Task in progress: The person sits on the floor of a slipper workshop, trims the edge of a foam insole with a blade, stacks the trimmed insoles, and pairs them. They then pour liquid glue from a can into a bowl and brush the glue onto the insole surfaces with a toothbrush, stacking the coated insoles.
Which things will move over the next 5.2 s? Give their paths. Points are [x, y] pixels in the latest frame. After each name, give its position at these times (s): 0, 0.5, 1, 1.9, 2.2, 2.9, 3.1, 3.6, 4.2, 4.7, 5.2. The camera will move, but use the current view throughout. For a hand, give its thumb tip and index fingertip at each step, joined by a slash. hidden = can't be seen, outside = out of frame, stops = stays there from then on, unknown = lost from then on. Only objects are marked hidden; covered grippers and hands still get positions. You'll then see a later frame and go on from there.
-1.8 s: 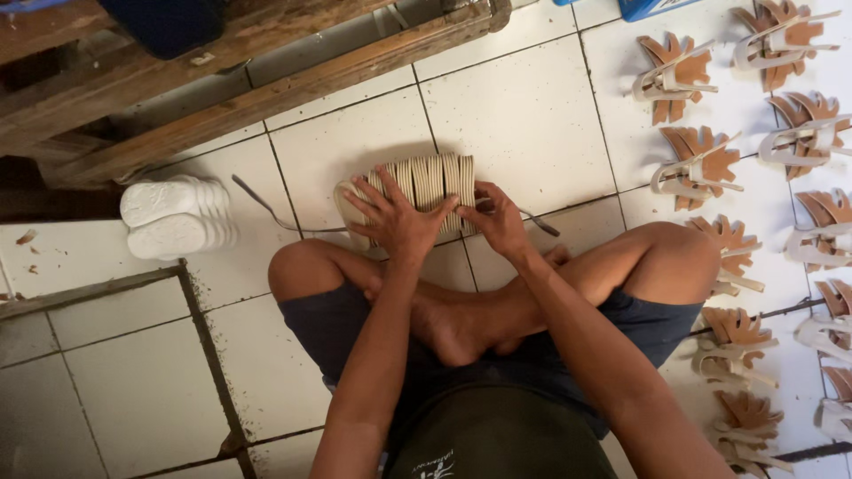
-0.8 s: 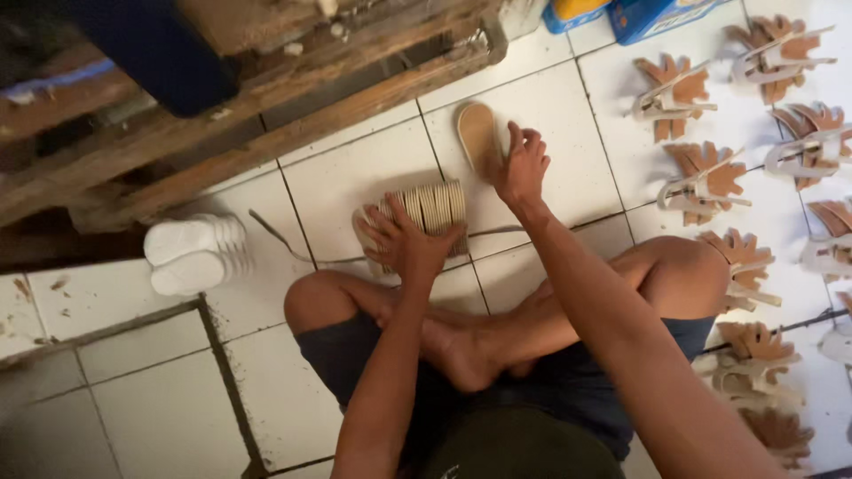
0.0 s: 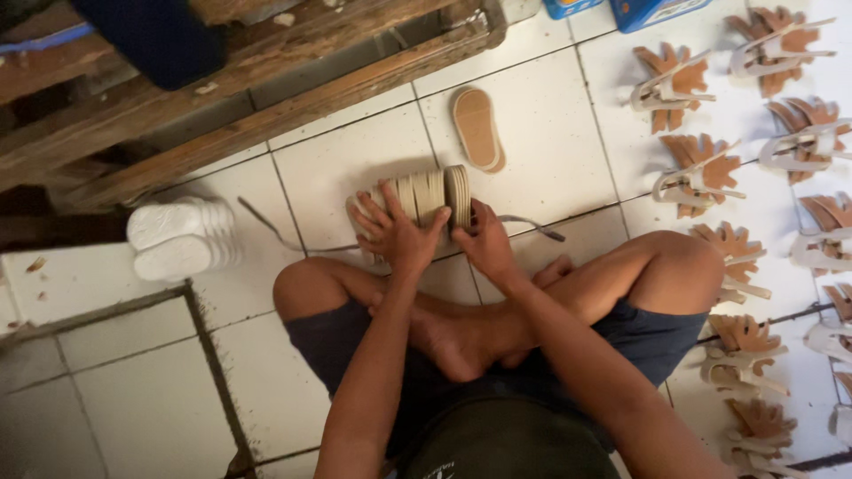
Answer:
small bunch of tan insoles: [458, 197] [532, 109] [524, 118] stops
small bunch of tan insoles: hidden hidden [436, 197] [449, 197] [470, 132] stops
small bunch of tan insoles: hidden hidden hidden hidden hidden hidden hidden hidden hidden [477, 130] [414, 127]
left hand: [449, 212]/[381, 184] [450, 214]/[382, 185] [438, 208]/[383, 182] [433, 212]/[379, 188] [432, 215]/[380, 191] [434, 215]/[381, 190] [436, 215]/[382, 191] [425, 211]/[380, 187] [431, 218]/[376, 191] [432, 221]/[379, 189] [440, 230]/[388, 197]
right hand: [455, 230]/[469, 198] [523, 145]/[537, 113] [437, 232]/[448, 210] [463, 215]/[468, 203] [490, 156]/[506, 122] [460, 170]/[486, 129] [467, 167]/[488, 129] [437, 229]/[439, 202] [431, 242]/[429, 216] [473, 171]/[496, 143] [418, 168]/[436, 136]

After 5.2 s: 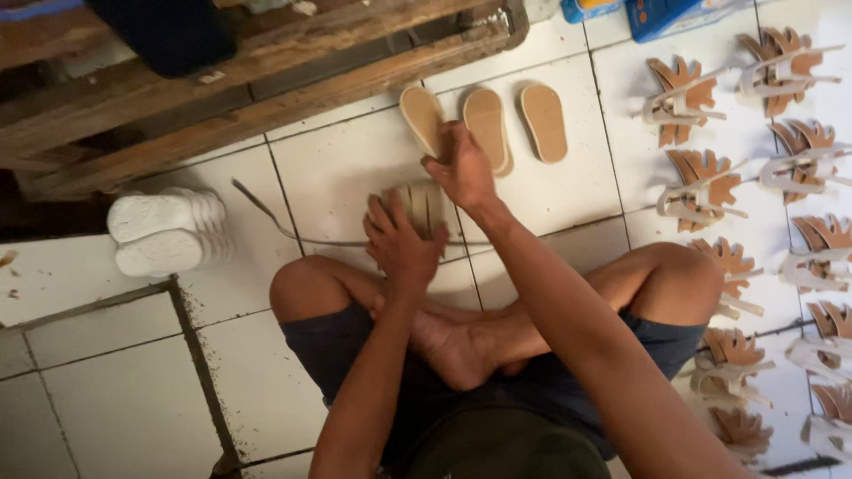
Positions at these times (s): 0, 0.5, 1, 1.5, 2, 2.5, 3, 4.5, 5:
large stack of tan insoles: [413, 218] [437, 225] [467, 215] [468, 229] [498, 252] [456, 267] [366, 315] [259, 394] [259, 391]
left hand: [445, 229]/[393, 192] [463, 247]/[422, 201] [459, 236]/[416, 201] [439, 225]/[423, 198] [470, 241]/[453, 211] [457, 281]/[457, 247] [368, 326]/[359, 276] [298, 388]/[235, 391] [309, 383]/[237, 397]
right hand: [425, 163]/[445, 131] [469, 209]/[481, 191] [481, 237]/[504, 204] [510, 234]/[514, 217] [504, 266]/[494, 228] [459, 310]/[482, 220] [416, 356]/[402, 263] [481, 253]/[481, 229] [482, 254]/[481, 231]

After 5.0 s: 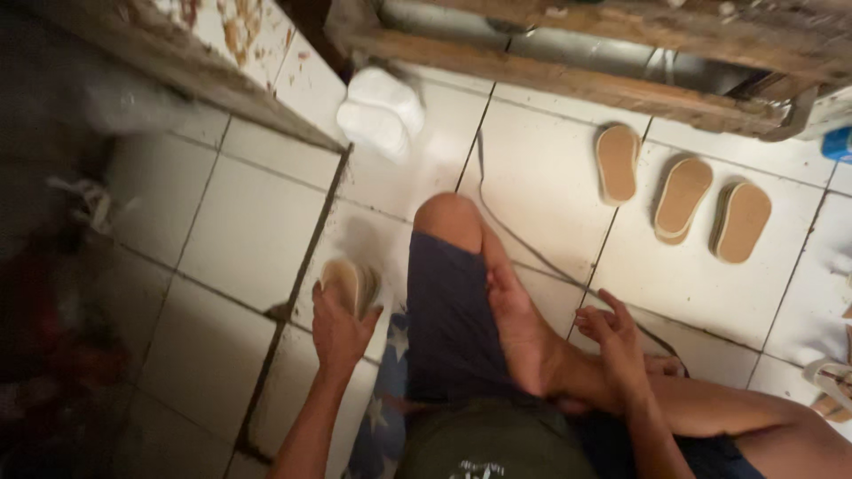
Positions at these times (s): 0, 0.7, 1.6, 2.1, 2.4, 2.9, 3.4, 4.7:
thin grey strap: [543, 261] [543, 261] [700, 324] [816, 348] outside outside stops
small bunch of tan insoles: [740, 221] [740, 221] [740, 221] [740, 221] [740, 221] [744, 227] [759, 211] [752, 211]
left hand: [379, 310]/[325, 279] [449, 258]/[418, 218] [602, 290]/[612, 293] [581, 314]/[600, 290] [557, 331]/[562, 311] [570, 327]/[565, 311] [579, 329]/[572, 316] [582, 329]/[574, 316]
right hand: [591, 310]/[598, 292] [585, 315]/[597, 294] [672, 353]/[694, 331] outside unknown

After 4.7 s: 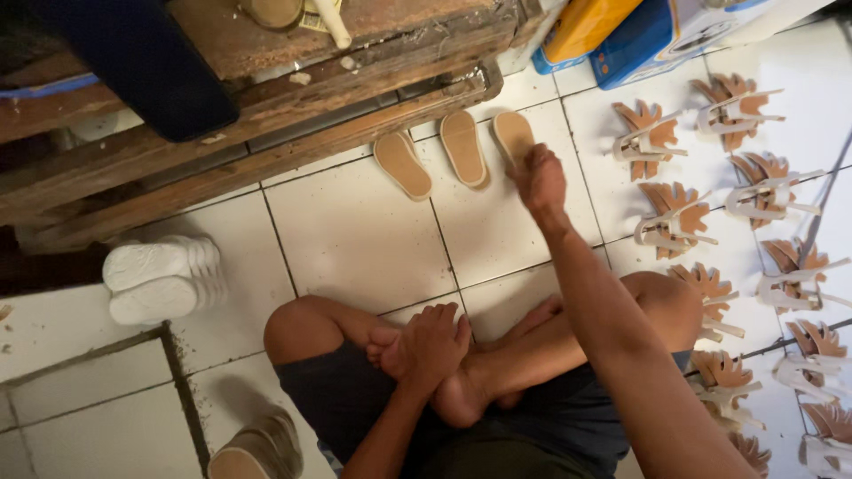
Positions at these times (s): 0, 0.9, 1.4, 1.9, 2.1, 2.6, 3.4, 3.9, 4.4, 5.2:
small bunch of tan insoles: [515, 141] [546, 219] stops
small bunch of tan insoles: [462, 148] [462, 148] [478, 142] [508, 181] [499, 225] [493, 228] stops
small bunch of tan insoles: [402, 165] [402, 165] [402, 165] [402, 165] [402, 165] [397, 160] [388, 163] [397, 167] [436, 252] [415, 253]
left hand: [466, 318]/[456, 310] [467, 320]/[457, 312] [467, 316]/[457, 312] [466, 317]/[456, 311] [468, 319]/[458, 316] [468, 317]/[458, 313] [468, 315]/[458, 313] [469, 315]/[459, 315] [331, 375]/[323, 367] [275, 441]/[211, 456]
right hand: [505, 166]/[528, 153] [483, 202]/[509, 169] [471, 170]/[493, 159] [496, 223]/[516, 200] [495, 259]/[514, 231] [400, 196]/[421, 155] [391, 195]/[407, 164] [404, 203]/[421, 180] [442, 288]/[454, 253] [443, 284]/[455, 252]

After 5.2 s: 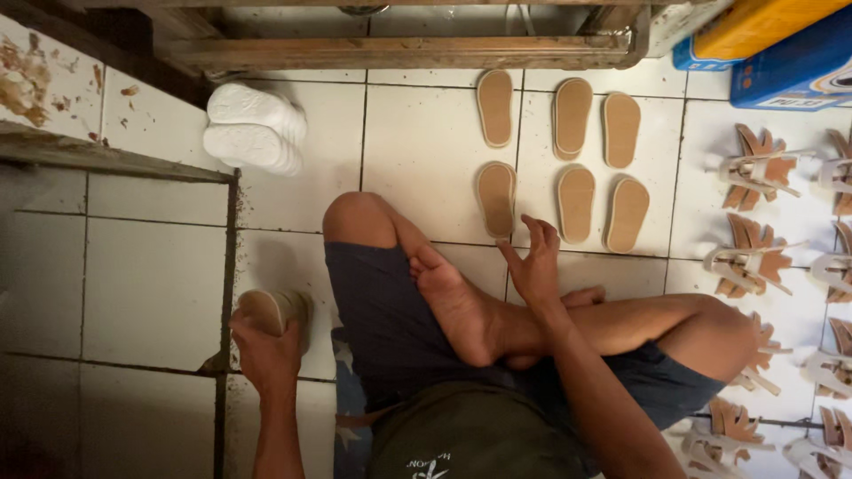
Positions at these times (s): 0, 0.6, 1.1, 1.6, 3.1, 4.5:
medium stack of tan insoles: [262, 315] [274, 294] [473, 274] [465, 273] [424, 254] [428, 251]
left hand: [298, 322]/[241, 310] [319, 301]/[253, 286] [416, 268]/[448, 253] [444, 277]/[476, 239] [426, 256]/[437, 229] [426, 251]/[442, 227]
right hand: [501, 244]/[525, 218] [477, 258]/[489, 229] [487, 263]/[470, 225] [498, 281]/[516, 227] [511, 234]/[530, 221] [526, 241]/[552, 226]

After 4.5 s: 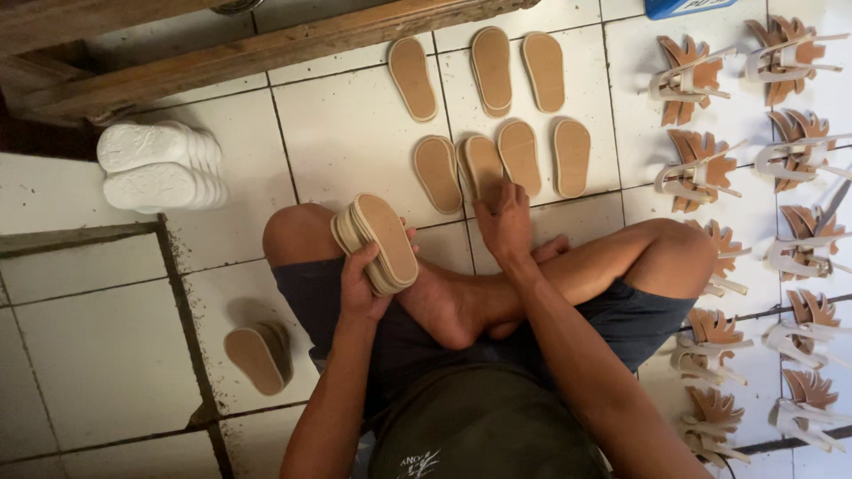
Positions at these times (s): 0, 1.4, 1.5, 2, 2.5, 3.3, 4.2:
small bunch of tan insoles: [437, 174] [499, 149] [522, 154] [520, 165] stops
medium stack of tan insoles: [377, 243] [394, 241] [403, 237] [414, 220] [389, 218] stops
left hand: [374, 245]/[386, 215] [389, 244]/[409, 214] [397, 240]/[420, 212] [418, 225]/[434, 196] [398, 227]/[405, 210] [407, 221]/[402, 191] [415, 221]/[386, 180]
right hand: [477, 205]/[500, 183] [494, 199]/[507, 172] [514, 194]/[531, 167] [445, 254]/[459, 223] [415, 249]/[425, 213] [425, 244]/[437, 210] [436, 248]/[448, 209]

